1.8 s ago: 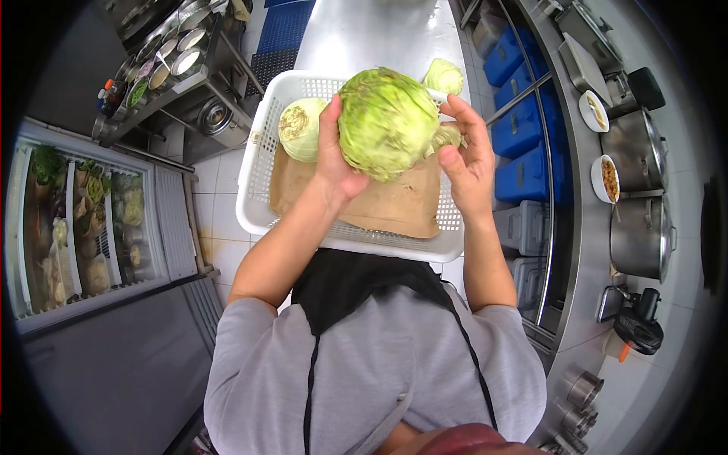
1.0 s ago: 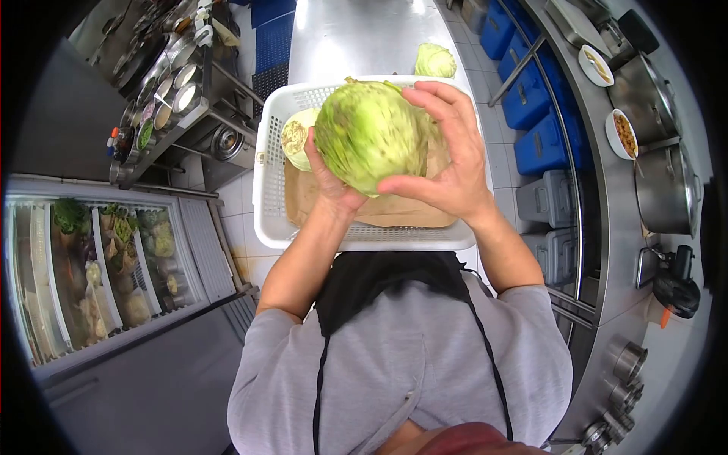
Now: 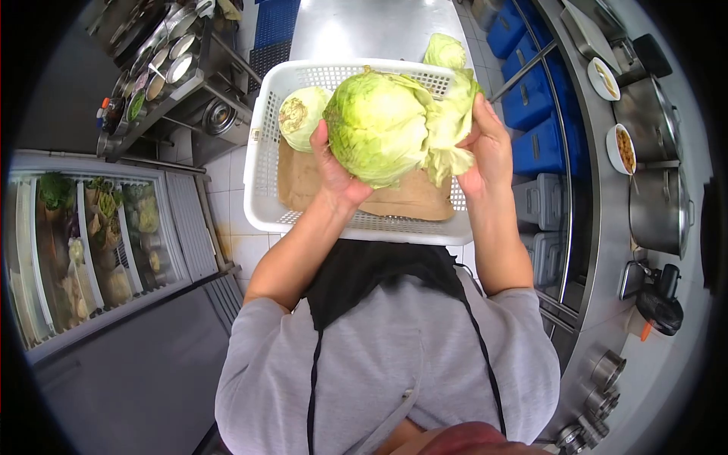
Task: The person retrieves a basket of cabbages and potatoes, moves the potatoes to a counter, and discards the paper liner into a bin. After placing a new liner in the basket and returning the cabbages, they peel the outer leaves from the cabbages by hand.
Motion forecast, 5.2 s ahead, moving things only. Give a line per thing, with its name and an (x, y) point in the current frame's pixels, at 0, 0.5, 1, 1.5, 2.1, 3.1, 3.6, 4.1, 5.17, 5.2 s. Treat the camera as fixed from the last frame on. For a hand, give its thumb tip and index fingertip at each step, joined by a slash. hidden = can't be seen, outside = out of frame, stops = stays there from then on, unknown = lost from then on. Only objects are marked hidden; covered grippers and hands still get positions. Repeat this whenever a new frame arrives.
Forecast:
large green cabbage: (378, 129) (377, 143) (402, 127) (390, 126) (413, 129) (394, 151) (387, 134) (389, 135) (400, 130) (402, 130)
bunch of wilted outer cabbage leaves: (453, 127) (458, 147) (467, 118) (458, 125) (490, 117) (516, 147) (466, 144) (457, 156) (453, 119) (448, 118)
left hand: (316, 118)/(373, 92) (307, 124)/(376, 94) (345, 111)/(377, 85) (378, 133)/(372, 95) (418, 178)/(378, 86) (333, 143)/(386, 115) (326, 136)/(373, 89) (392, 169)/(360, 80) (409, 169)/(389, 91) (409, 169)/(392, 93)
right hand: (477, 96)/(458, 84) (477, 88)/(447, 94) (473, 103)/(457, 95) (483, 94)/(456, 82) (486, 105)/(462, 100) (525, 132)/(501, 139) (428, 160)/(444, 111) (436, 162)/(432, 148) (421, 122)/(438, 98) (418, 123)/(435, 100)

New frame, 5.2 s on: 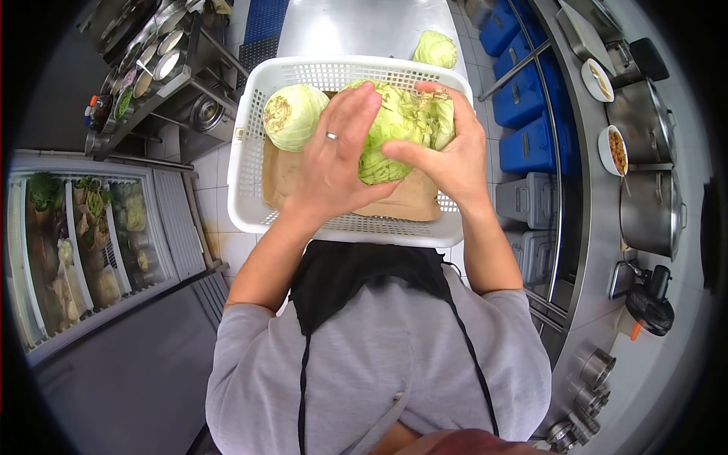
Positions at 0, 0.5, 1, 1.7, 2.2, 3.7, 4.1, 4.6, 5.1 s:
large green cabbage: (387, 132) (387, 126) (406, 131) (370, 147) (369, 131) (393, 150) (369, 130) (322, 137) (375, 149)
bunch of wilted outer cabbage leaves: (436, 119) (460, 122) (482, 109) (484, 142) (447, 135) (477, 145) (471, 129) (485, 162) (575, 262)
left hand: (394, 171)/(376, 94) (406, 172)/(351, 75) (408, 167)/(354, 80) (304, 133)/(374, 106) (317, 111)/(361, 95) (341, 108)/(392, 109) (327, 112)/(370, 106) (272, 124)/(319, 105) (357, 109)/(387, 117)
right hand: (404, 124)/(422, 100) (459, 102)/(456, 96) (465, 93)/(477, 92) (504, 117)/(503, 107) (406, 138)/(415, 103) (447, 136)/(460, 128) (464, 105)/(460, 107) (493, 130)/(482, 141) (591, 270)/(588, 257)

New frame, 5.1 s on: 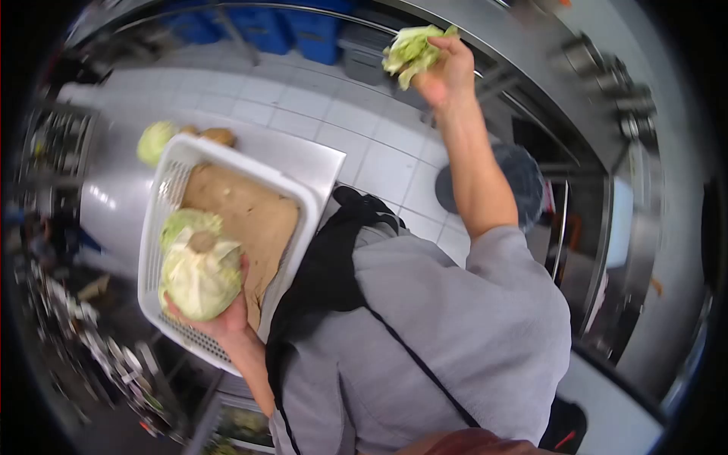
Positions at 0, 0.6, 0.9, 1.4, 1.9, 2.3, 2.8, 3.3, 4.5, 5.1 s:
large green cabbage: (202, 274) (205, 241) (207, 244) (180, 269) (175, 301) (204, 288) (197, 292) (206, 303) (202, 300) (200, 281)
bunch of wilted outer cabbage leaves: (414, 52) (537, 191) hidden hidden hidden hidden hidden hidden hidden hidden
small bunch of cabbage leaf scraps: hidden hidden hidden hidden hidden hidden hidden (173, 284) (168, 255) (172, 234)
left hand: (163, 294)/(182, 250) (166, 255)/(193, 213) (164, 262)/(188, 219) (172, 307)/(153, 270) (170, 329)/(141, 292) (166, 299)/(165, 270) (201, 311)/(181, 275) (217, 315)/(180, 284) (204, 324)/(178, 280) (212, 338)/(166, 294)
right hand: (432, 34)/(416, 31) (561, 192)/(551, 185) (513, 144)/(507, 143) (192, 249)/(189, 209) (220, 302)/(152, 245) (218, 282)/(170, 239) (203, 289)/(158, 237) (175, 289)/(163, 288) (182, 273)/(163, 248) (184, 226)/(184, 236)

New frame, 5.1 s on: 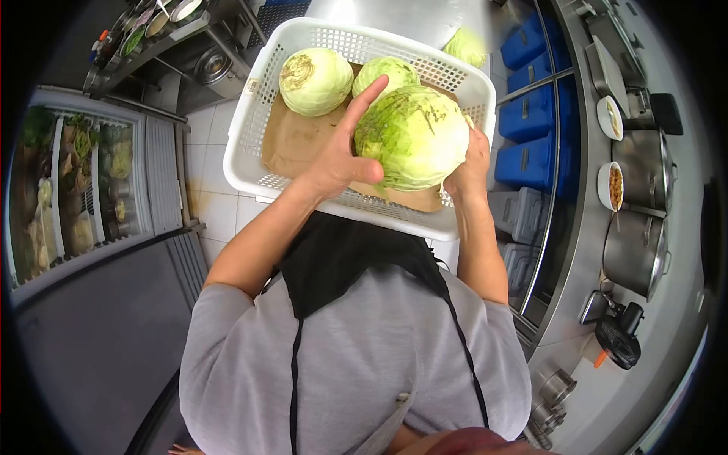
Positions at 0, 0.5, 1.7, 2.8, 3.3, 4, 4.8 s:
large green cabbage: (412, 138) (378, 109) (367, 110) (406, 118) (404, 124) (394, 113) (401, 129)
small bunch of cabbage leaf scraps: (482, 126) (492, 129) (466, 144) (473, 143) (482, 143) (473, 140) (481, 140)
left hand: (390, 173)/(390, 86) (314, 99)/(391, 91) (301, 89)/(377, 81) (379, 100)/(385, 89) (378, 103)/(385, 85) (372, 103)/(365, 86) (361, 106)/(396, 107)
right hand: (459, 119)/(440, 112) (496, 119)/(486, 138) (469, 114)/(457, 117) (439, 127)/(453, 110) (505, 118)/(486, 128) (435, 129)/(446, 117) (471, 121)/(467, 119)

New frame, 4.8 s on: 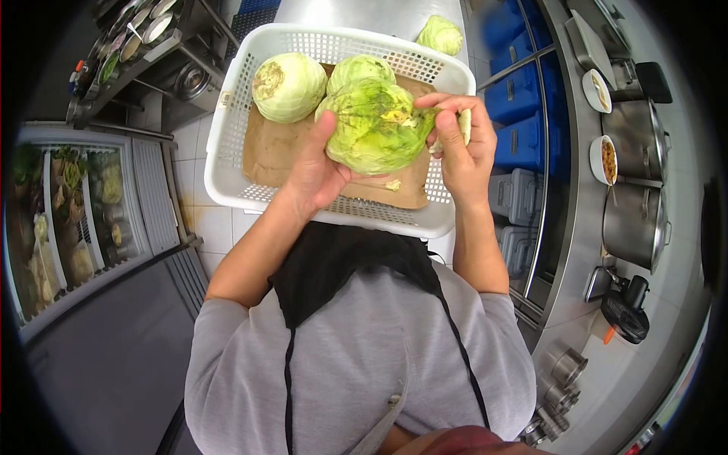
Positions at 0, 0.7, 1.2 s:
small bunch of cabbage leaf scraps: (457, 129) (438, 136) (448, 136)
left hand: (328, 109)/(368, 104) (303, 127)/(338, 86) (359, 164)/(334, 80)
right hand: (444, 110)/(441, 108) (400, 134)/(419, 104) (409, 129)/(419, 113)

